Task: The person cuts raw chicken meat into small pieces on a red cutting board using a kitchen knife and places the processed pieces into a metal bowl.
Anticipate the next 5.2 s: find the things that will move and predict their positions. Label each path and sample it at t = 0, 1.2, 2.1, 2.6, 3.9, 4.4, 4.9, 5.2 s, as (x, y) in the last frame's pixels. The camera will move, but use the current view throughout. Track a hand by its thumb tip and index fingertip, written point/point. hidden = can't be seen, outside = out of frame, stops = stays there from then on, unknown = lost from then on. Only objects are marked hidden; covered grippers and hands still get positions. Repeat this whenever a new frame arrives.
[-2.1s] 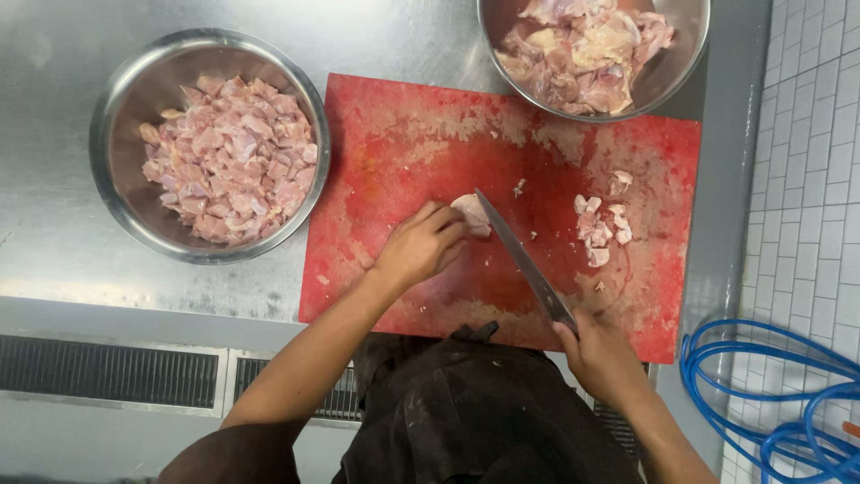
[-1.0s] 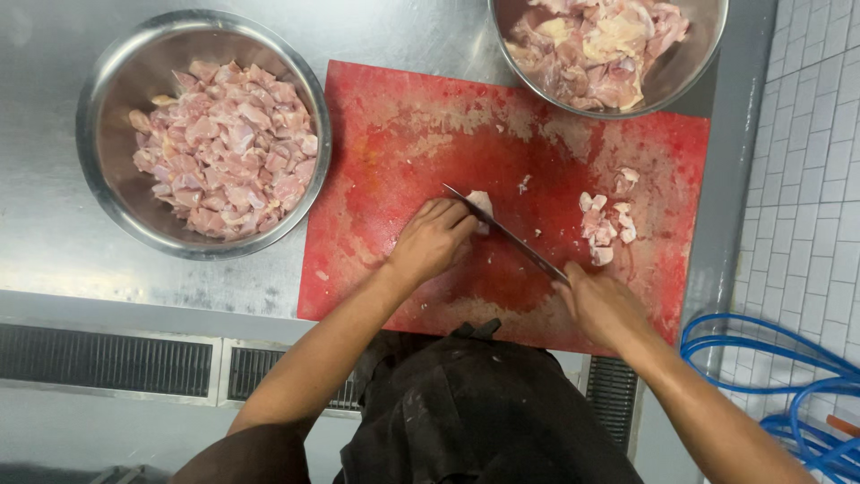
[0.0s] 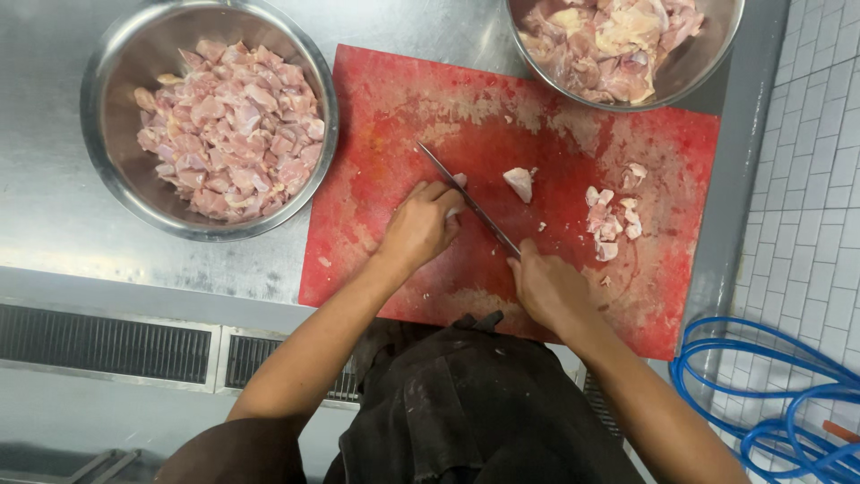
kitchen knife with green handle: (486, 222) (544, 242) (582, 254) (599, 267) (516, 261) (561, 277) (566, 261) (609, 271)
small raw chicken piece: (454, 194) (475, 191) (352, 160) hidden hidden hidden hidden hidden
triangular raw chicken piece: (519, 183) (519, 183) (519, 183) (519, 183) (494, 206) (503, 210) (377, 171) hidden
left hand: (449, 217)/(459, 201) (451, 221)/(466, 168) (356, 170)/(365, 155) (329, 147)/(321, 121) (478, 228)/(493, 209) (486, 216)/(497, 193) (384, 183)/(385, 162) (306, 114)/(280, 84)
right hand: (516, 263)/(531, 262) (553, 287)/(562, 285) (577, 299)/(582, 314) (590, 313)/(590, 323) (531, 303)/(542, 317) (566, 325)/(568, 324) (567, 300)/(569, 291) (602, 316)/(597, 330)

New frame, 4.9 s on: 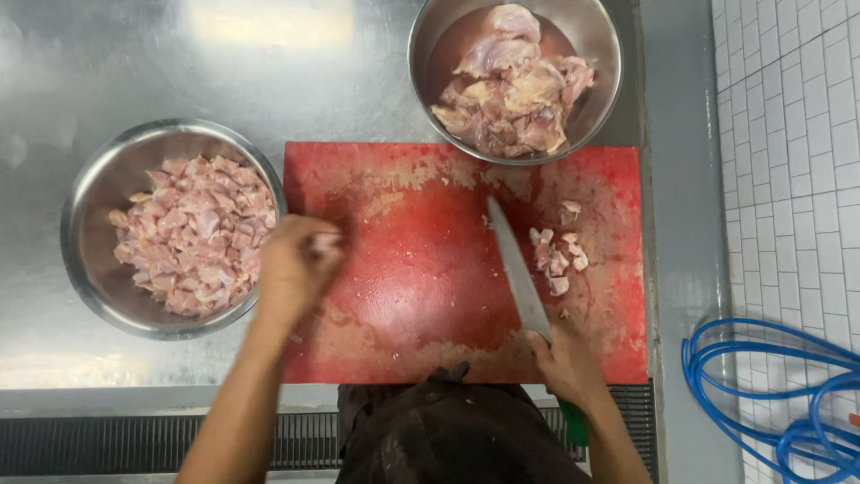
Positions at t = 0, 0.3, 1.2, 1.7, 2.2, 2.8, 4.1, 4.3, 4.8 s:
kitchen knife with green handle: (524, 293) (568, 295) (569, 304) (570, 308) (524, 302) (438, 256) (502, 276) (489, 290) (488, 285)
raw chicken thigh piece: (503, 40) (503, 40) (507, 40) (483, 53) (427, 245) (421, 232) (423, 247) (423, 251) (421, 255)
left hand: (330, 252)/(328, 235) (249, 207)/(225, 187) (497, 80)/(507, 20) (507, 73)/(488, 69) (417, 258)/(407, 248) (406, 261)/(401, 244) (403, 278)/(404, 268) (393, 283)/(395, 271) (408, 248)/(393, 245)
right hand: (530, 331)/(534, 321) (568, 340)/(570, 356) unknown

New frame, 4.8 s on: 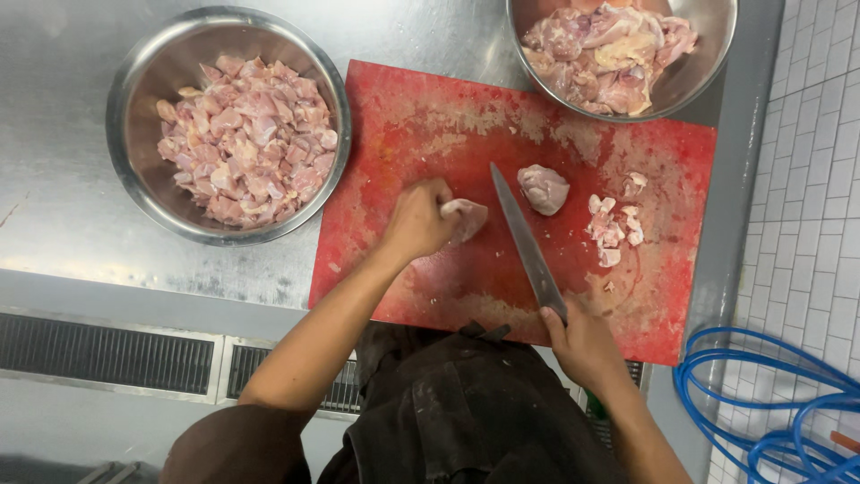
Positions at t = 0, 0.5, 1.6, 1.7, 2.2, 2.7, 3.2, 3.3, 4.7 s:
kitchen knife with green handle: (535, 262) (496, 256) (538, 304) (540, 308) (577, 310) (526, 277) (486, 234) (484, 235) (511, 249)
raw chicken thigh piece: (464, 219) (446, 207) (457, 239) (458, 223) (543, 144) stops
thin raw chicken slice: hidden hidden (493, 232) (493, 232) (483, 246) (463, 218) (458, 221) (457, 227) (484, 216)
left hand: (461, 211)/(445, 205) (442, 210)/(427, 193) (467, 235)/(453, 228) (480, 226)/(469, 218) (478, 255)/(475, 231) (465, 225)/(452, 210) (463, 229)/(457, 217) (462, 234)/(457, 218) (462, 230)/(469, 219)
right hand: (547, 309)/(557, 308) (519, 295)/(533, 295) (567, 345)/(580, 339) (570, 351)/(582, 343) (595, 365)/(598, 359) (548, 328)/(562, 324) (508, 283)/(524, 285) (508, 280)/(523, 281) (536, 293)/(553, 294)

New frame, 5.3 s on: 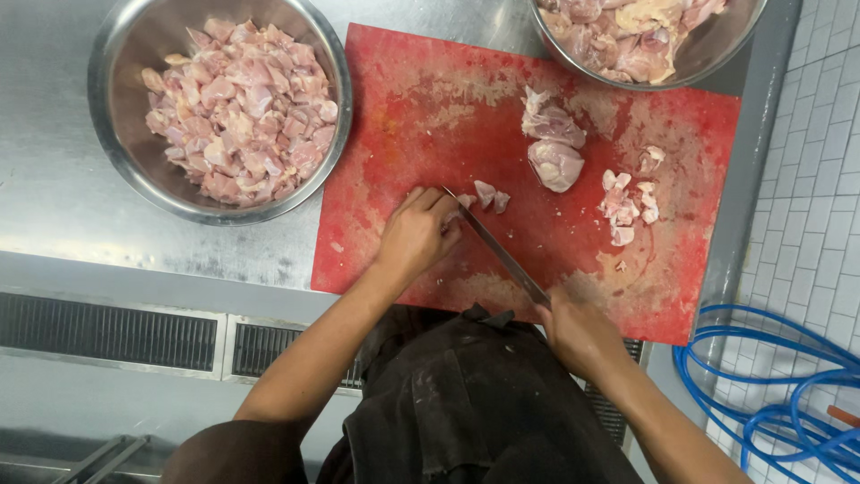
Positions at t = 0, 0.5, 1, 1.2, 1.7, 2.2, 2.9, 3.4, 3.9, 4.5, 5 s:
kitchen knife with green handle: (511, 263) (546, 267) (592, 263) (592, 268) (603, 274) (565, 267) (537, 261) (494, 211) (521, 281) (591, 284) (552, 278)
raw chicken thigh piece: (552, 121) (552, 121) (552, 121) (552, 121) (558, 139) (497, 168) (491, 171) (488, 169) (501, 171) (520, 200) (479, 201)
thin raw chicken slice: (478, 200) (488, 198) (461, 190) (277, 133) hidden hidden hidden hidden hidden hidden hidden
left hand: (452, 226)/(458, 204) (466, 203)/(465, 185) (462, 198)/(457, 187) (306, 135)/(292, 108) (529, 143)/(557, 120) (476, 196)/(474, 174) (461, 208)/(471, 195) (460, 206)/(466, 194) (514, 122)/(510, 112) (522, 203)/(532, 149) (467, 215)/(454, 210)
right hand: (536, 305)/(552, 303) (555, 314)/(562, 311) (580, 314)/(584, 328) (583, 318)/(587, 331) (587, 327)/(588, 339) (571, 322)/(576, 316) (564, 305)/(576, 293) (519, 250)/(537, 249) (544, 326)/(551, 322) (596, 339)/(599, 338) (566, 325)/(566, 309)

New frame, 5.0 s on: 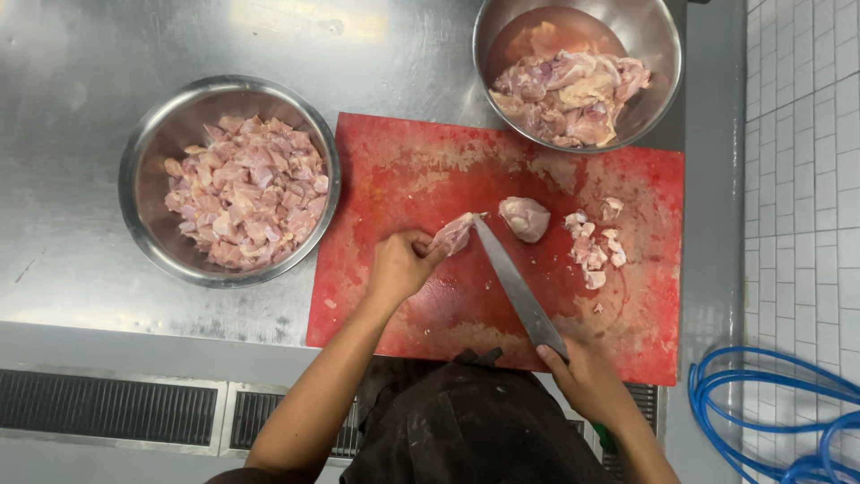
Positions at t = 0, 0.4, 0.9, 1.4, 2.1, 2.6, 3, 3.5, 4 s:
kitchen knife with green handle: (527, 302) (493, 298) (467, 273) (535, 298) (539, 299) (514, 302) (460, 258) (517, 286) (483, 300)
raw chicken thigh piece: (453, 235) (446, 227) (447, 222) (444, 223) (462, 247) (449, 251) (446, 248) (431, 242) (430, 241)
left hand: (444, 248)/(432, 245) (427, 255)/(430, 243) (406, 230)/(401, 223) (441, 221)/(427, 201) (457, 256)/(461, 246) (438, 271)/(447, 258) (434, 268)/(444, 254) (426, 252)/(425, 238) (421, 259)/(431, 243)
right hand: (542, 345)/(544, 332) (516, 330)/(528, 334) (489, 308)/(505, 312) (549, 349)/(556, 359) (553, 344)/(559, 340) (549, 337)/(562, 329) (491, 292)/(508, 292) (535, 323)/(550, 313) (506, 333)/(523, 331)

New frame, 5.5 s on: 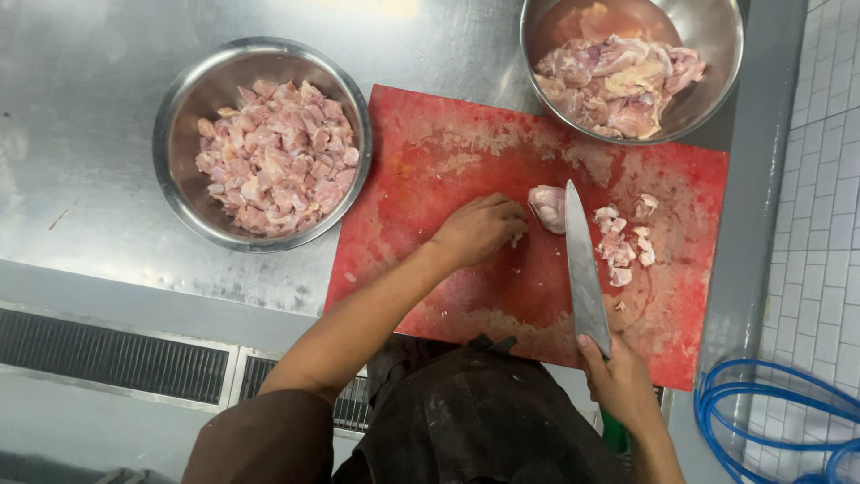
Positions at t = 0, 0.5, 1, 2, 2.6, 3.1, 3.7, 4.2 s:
kitchen knife with green handle: (585, 286) (576, 291) (535, 297) (489, 273) (571, 288) (586, 293) (538, 295) (527, 288)
oval raw chicken slice: (515, 231) (489, 236) (489, 236) (489, 236) (489, 236) (524, 214) (475, 238) (477, 232)
left hand: (507, 236)/(522, 225) (395, 153)/(391, 146) (370, 143)/(368, 132) (449, 249)/(456, 237) (445, 235)/(447, 221) (522, 221)/(518, 201) (473, 241)/(461, 236) (469, 247)/(480, 232)
right hand: (582, 339)/(588, 355) (577, 344)/(583, 361) (562, 337)/(571, 338) (522, 318)/(538, 319) (584, 346)/(589, 352) (590, 347)/(595, 354) (562, 347)/(574, 346) (549, 323)/(566, 325)

